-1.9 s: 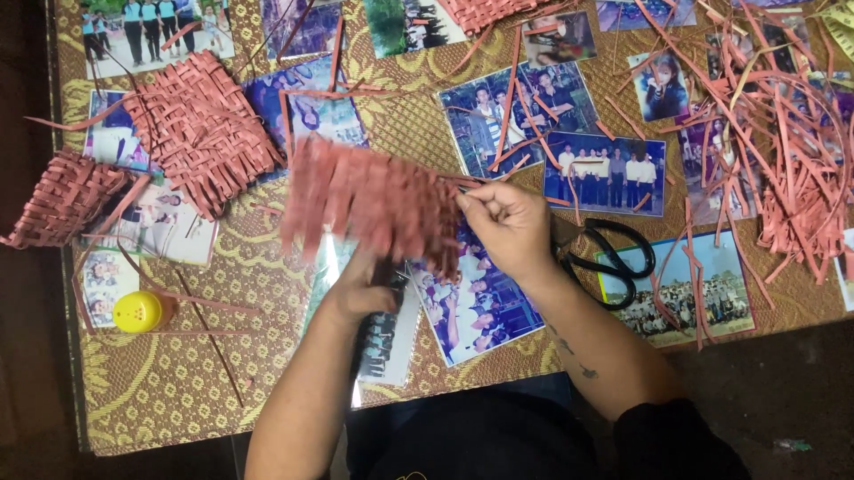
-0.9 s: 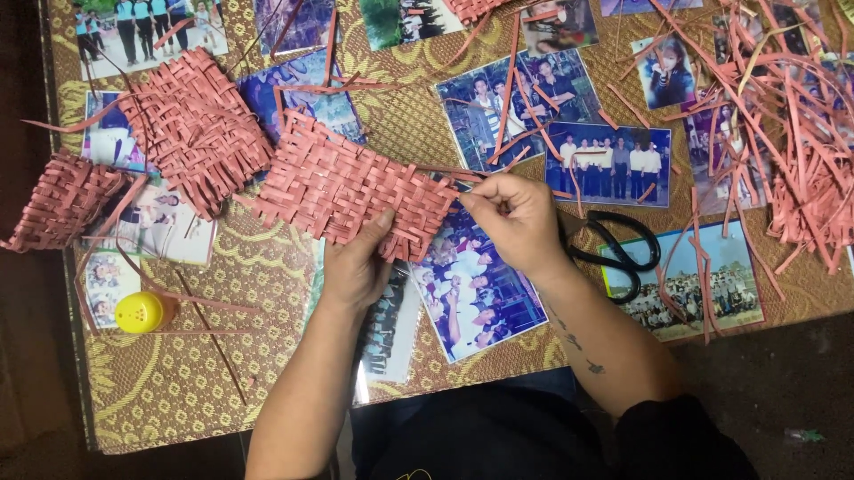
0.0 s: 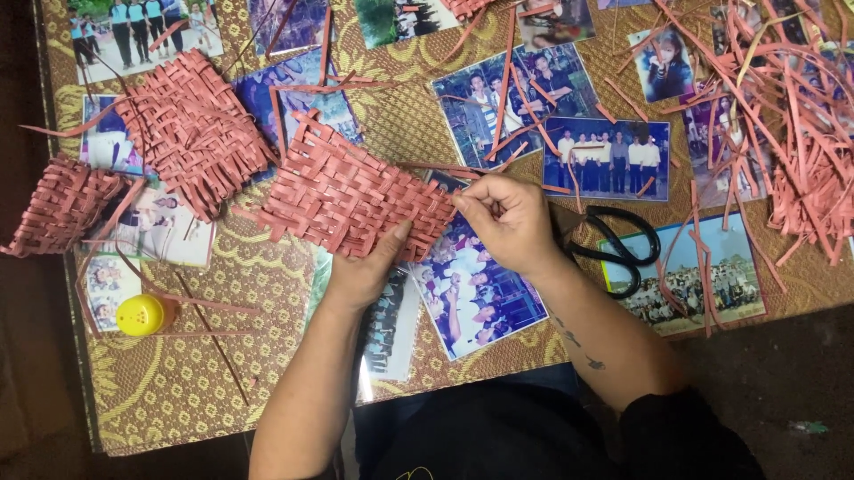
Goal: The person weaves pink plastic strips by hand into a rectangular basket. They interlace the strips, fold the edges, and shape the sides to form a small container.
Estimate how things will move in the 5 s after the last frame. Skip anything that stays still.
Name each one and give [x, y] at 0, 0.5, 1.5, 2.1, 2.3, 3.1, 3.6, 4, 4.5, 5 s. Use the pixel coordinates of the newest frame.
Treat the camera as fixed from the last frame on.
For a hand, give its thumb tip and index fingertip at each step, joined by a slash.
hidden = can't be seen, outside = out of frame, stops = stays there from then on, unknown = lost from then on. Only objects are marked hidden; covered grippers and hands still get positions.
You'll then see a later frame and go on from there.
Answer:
pink woven panel: [355, 192] [363, 189] [360, 186] [363, 187] [367, 189] [385, 184] [394, 196] [399, 203] [444, 235] [389, 189]
left hand: [407, 243]/[401, 222] [396, 229]/[385, 202] [387, 201]/[380, 172] [386, 198]/[381, 170] [402, 206]/[394, 175] [421, 216]/[411, 188] [424, 228]/[416, 194] [424, 233]/[419, 202] [445, 272]/[454, 240] [428, 221]/[416, 189]
right hand: [457, 198]/[455, 211] [471, 193]/[475, 212] [447, 188]/[458, 182] [451, 183]/[450, 201] [451, 187]/[459, 205] [462, 200]/[480, 218] [441, 205]/[446, 187] [435, 207]/[438, 194] [457, 192]/[462, 195] [463, 189]/[456, 183]

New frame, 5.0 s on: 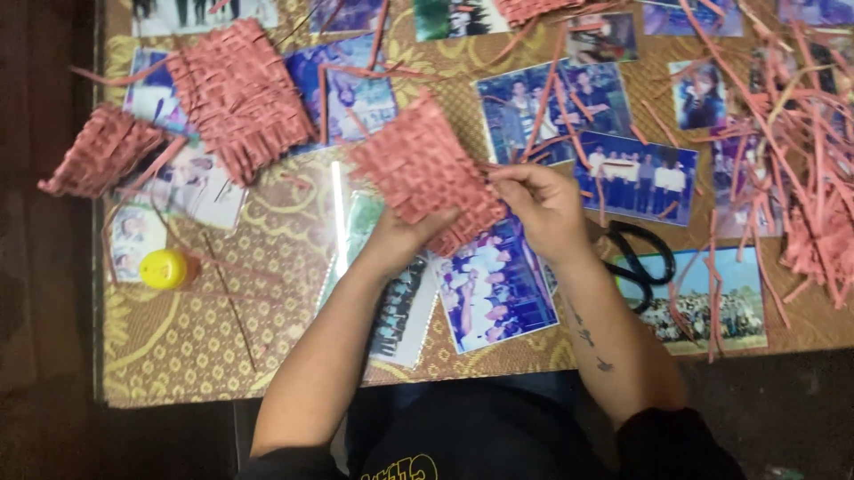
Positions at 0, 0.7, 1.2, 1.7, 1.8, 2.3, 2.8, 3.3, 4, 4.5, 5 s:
pink woven panel: [427, 173] [452, 216] [445, 241] [441, 246] [442, 243] [445, 238] [448, 235] [448, 240] [454, 240] [451, 247] [453, 240]
left hand: [461, 207]/[451, 177] [433, 183]/[399, 138] [461, 226]/[444, 206] [470, 241]/[448, 203] [468, 237]/[450, 206] [456, 226]/[449, 199] [455, 221]/[446, 195] [460, 224]/[450, 204] [459, 227]/[452, 202] [445, 221]/[460, 208] [442, 224]/[451, 202]
right hand: [498, 180]/[491, 174] [472, 195]/[460, 175] [460, 209]/[449, 195] [447, 222]/[445, 218] [451, 216]/[453, 212] [467, 201]/[463, 209] [472, 204]/[472, 206] [469, 204]/[474, 212] [479, 198]/[476, 194] [475, 203]/[476, 198] [487, 193]/[481, 180]

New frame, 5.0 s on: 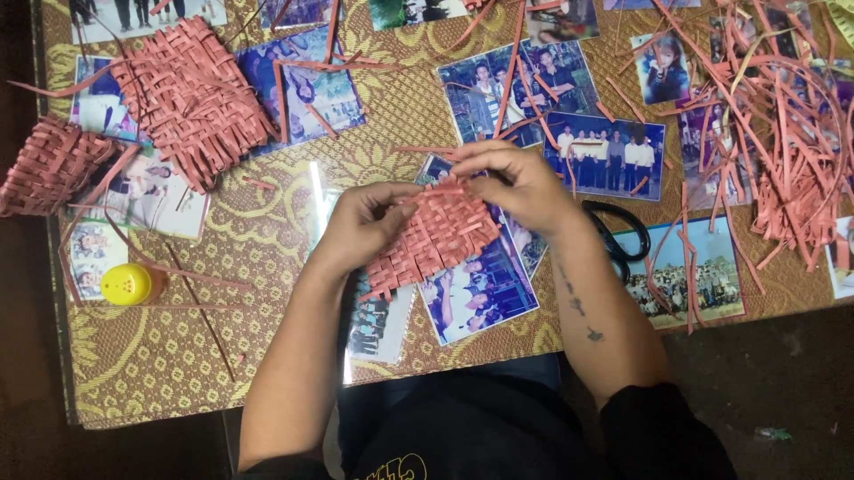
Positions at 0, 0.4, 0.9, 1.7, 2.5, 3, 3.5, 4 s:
pink woven panel: [427, 237] [428, 249] [439, 237] [431, 219] [412, 244] [416, 233] [428, 238] [429, 242]
black-handled scissors: [598, 229] [591, 210] [583, 211] stops
left hand: [415, 220]/[424, 197] [431, 223]/[431, 204] [422, 198]/[420, 200] [385, 196]/[378, 183] [426, 235]/[409, 194] [417, 225]/[411, 198] [427, 226]/[426, 200] [432, 228]/[433, 203]
right hand: [460, 186]/[454, 173] [462, 210]/[441, 194] [452, 205]/[444, 183] [454, 199]/[467, 188] [417, 211]/[417, 207] [436, 201]/[424, 206] [449, 202]/[446, 203] [445, 207]/[450, 214]

